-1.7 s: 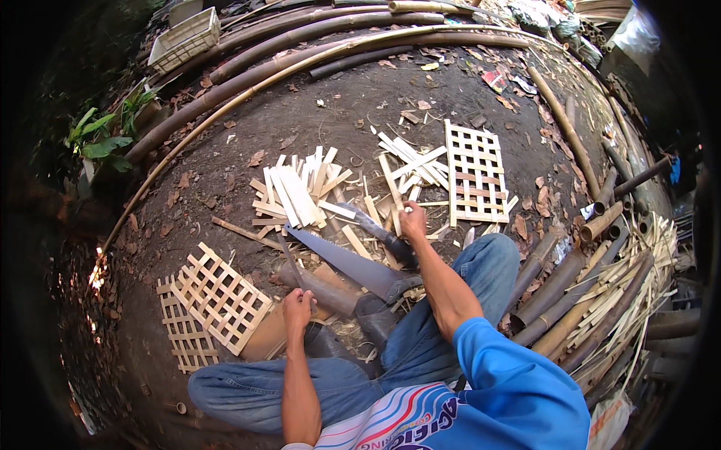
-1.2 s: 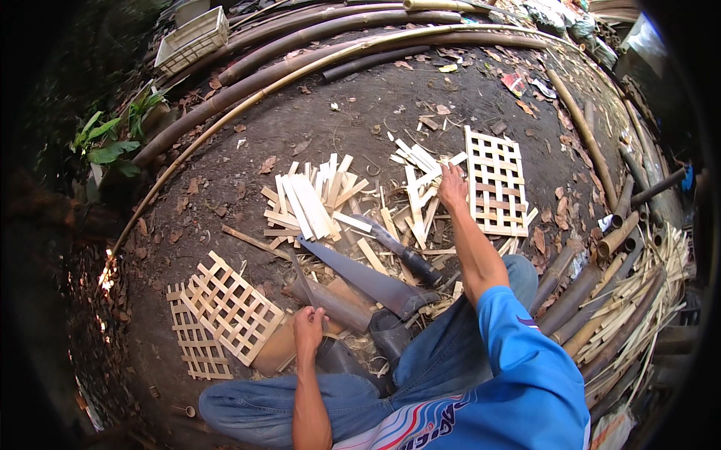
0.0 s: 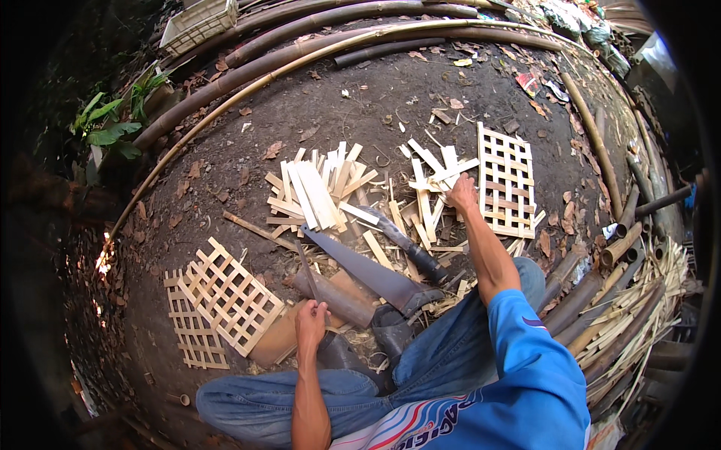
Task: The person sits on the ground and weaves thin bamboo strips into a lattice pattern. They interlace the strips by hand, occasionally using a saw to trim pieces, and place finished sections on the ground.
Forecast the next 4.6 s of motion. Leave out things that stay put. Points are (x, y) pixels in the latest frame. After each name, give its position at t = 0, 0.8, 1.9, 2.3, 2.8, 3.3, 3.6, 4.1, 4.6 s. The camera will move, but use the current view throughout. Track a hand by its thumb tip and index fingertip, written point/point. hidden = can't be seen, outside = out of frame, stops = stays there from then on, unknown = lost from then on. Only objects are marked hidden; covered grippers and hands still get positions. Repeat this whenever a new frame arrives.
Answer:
bundle of flat bamboo strips: (444, 172) (434, 193) (332, 297) (336, 301) (315, 306) (310, 305) (312, 311) (307, 313) (300, 310)
thin dark metal blade: (309, 276) (311, 285) hidden hidden (293, 324) stops
left hand: (323, 304)/(323, 310) (323, 307)/(312, 298) (332, 282)/(335, 279) (323, 280)/(327, 274) (293, 280)/(300, 284) (292, 281)/(298, 281) stops
right hand: (451, 190)/(463, 179) (431, 211)/(444, 208) (342, 310)/(335, 313) (353, 291)/(348, 300) (341, 318)/(341, 312) (336, 322)/(330, 320) (332, 322)/(325, 325) (329, 330)/(326, 324) (326, 339)/(322, 327)

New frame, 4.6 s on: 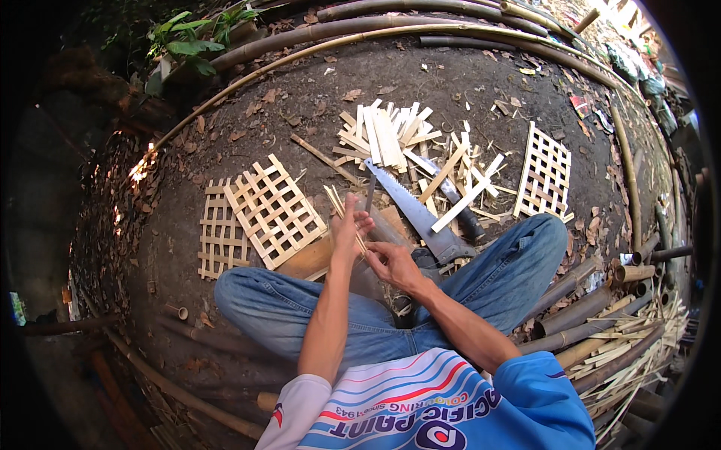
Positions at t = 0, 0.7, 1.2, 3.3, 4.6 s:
bundle of flat bamboo strips: (350, 225) (353, 217) (344, 225) (363, 235) (364, 223)
left hand: (350, 196)/(357, 202) (344, 193)/(361, 192) (304, 194)/(321, 185) (339, 199)/(346, 197) (349, 196)/(354, 198)
right hand: (369, 257)/(367, 246) (366, 259)/(365, 249) (366, 262)/(370, 274) (379, 244)/(383, 244) (385, 234)/(387, 228)

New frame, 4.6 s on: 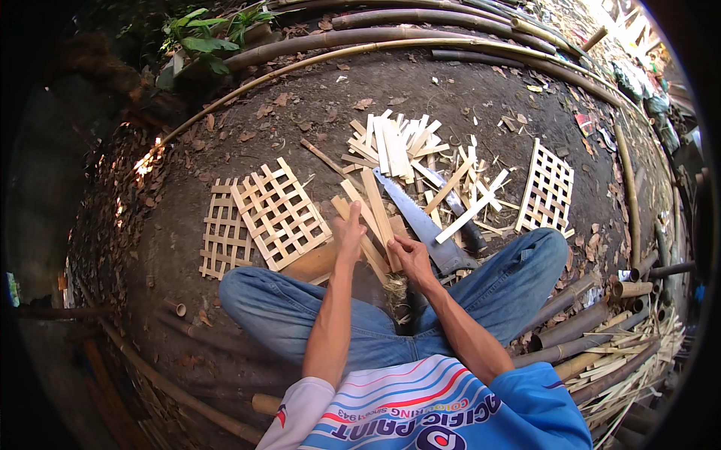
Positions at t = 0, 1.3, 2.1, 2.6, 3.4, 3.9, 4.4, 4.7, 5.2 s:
bundle of flat bamboo strips: (371, 231) (372, 225) (390, 253) (392, 247) (395, 241) (380, 243) (392, 250) stops
left hand: (357, 204)/(362, 205) (364, 205)/(366, 204) (403, 232)/(403, 235) (407, 234)/(406, 234) (404, 231)/(402, 229) (382, 216)/(387, 220) (403, 226)/(406, 227) (398, 223)/(406, 227) (406, 229)/(408, 228)
right hand: (391, 243)/(392, 237) (381, 251)/(390, 234) (415, 210)/(414, 217) (413, 209)/(411, 218) (413, 217)/(412, 218) (415, 230)/(418, 231) (404, 215)/(410, 220) (411, 213)/(409, 217) (412, 217)/(411, 222)

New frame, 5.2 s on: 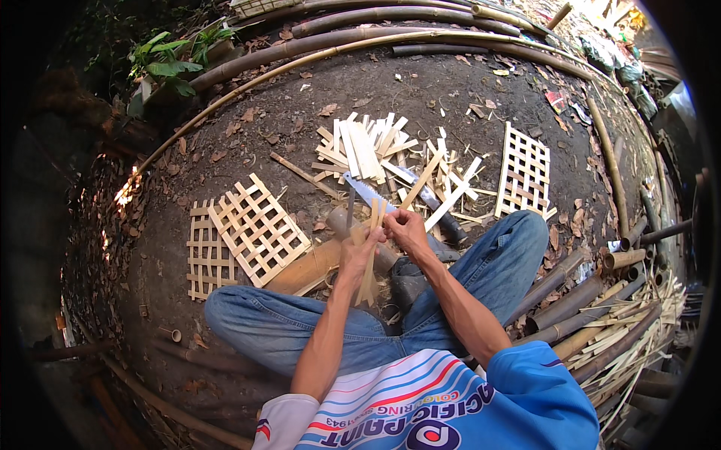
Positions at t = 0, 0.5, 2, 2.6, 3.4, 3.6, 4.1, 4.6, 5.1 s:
bundle of flat bamboo strips: (371, 250) (365, 247) (374, 250) (378, 260) (378, 261) (376, 260) (379, 256) (382, 260) (376, 239)
left hand: (380, 230)/(382, 229) (366, 223)/(372, 224) (377, 231)/(376, 224) (392, 246)/(388, 242) (392, 245)/(389, 241) (389, 243)/(387, 242) (385, 239)/(381, 235) (387, 239)/(382, 240) (370, 248)/(376, 235)
right hand: (385, 217)/(386, 222) (389, 218)/(392, 225) (398, 201)/(396, 198) (382, 218)/(391, 213) (391, 212)/(385, 214) (391, 215)/(392, 213) (397, 204)/(398, 197) (382, 211)/(381, 215) (388, 210)/(390, 216)

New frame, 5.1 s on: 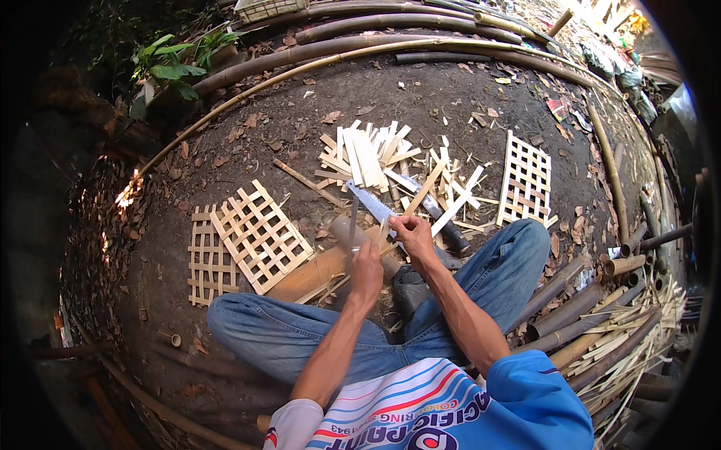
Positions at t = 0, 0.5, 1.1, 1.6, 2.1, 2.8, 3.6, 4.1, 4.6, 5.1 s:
bundle of flat bamboo strips: (380, 247) (378, 249) (361, 248) (361, 254) (346, 237) (340, 242) (347, 248) (351, 243) (347, 239) (346, 240)
left hand: (373, 256)/(379, 243) (377, 251)/(382, 246) (355, 226)/(352, 223) (346, 222)/(358, 219) (336, 224)/(345, 218) (305, 225)/(322, 216) (314, 222)/(326, 215) (321, 224)/(323, 213) (323, 224)/(332, 215) (320, 223)/(332, 214)
right hand: (391, 219)/(393, 224) (391, 218)/(398, 223) (372, 245)/(376, 248) (371, 248)/(368, 237) (357, 263)/(353, 234) (364, 257)/(359, 236) (358, 257)/(349, 255) (374, 244)/(372, 239) (366, 253)/(357, 240) (363, 262)/(359, 249)

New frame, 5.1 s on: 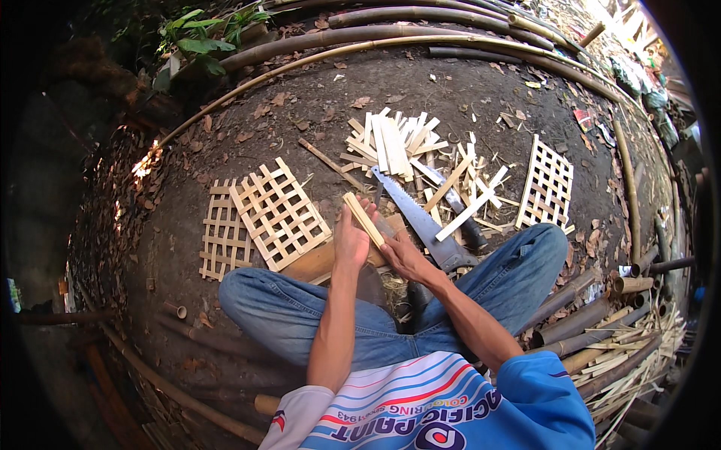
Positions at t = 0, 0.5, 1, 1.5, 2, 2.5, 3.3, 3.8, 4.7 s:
bundle of flat bamboo strips: (367, 225) (373, 235) (378, 243) (377, 243) (370, 249) (360, 249) (357, 243) (352, 236) (365, 253)
long pale bamboo strip: (471, 204) (471, 204) (471, 204) (471, 204) (471, 204) (471, 204) (471, 204) (471, 204) (456, 180)
left hand: (343, 206)/(356, 198) (348, 203)/(346, 194) (353, 203)/(346, 192) (356, 205)/(348, 196) (336, 198)/(356, 200) (338, 199)/(352, 223) (335, 195)/(350, 202) (346, 205)/(357, 205) (357, 223)/(367, 224)
right hand: (382, 249)/(379, 236) (381, 243)/(367, 255) (382, 239)/(367, 262) (381, 241)/(369, 265) (374, 253)/(372, 278) (369, 259)/(373, 275) (371, 256)/(374, 275) (436, 212)/(437, 217) (438, 194)/(441, 192)

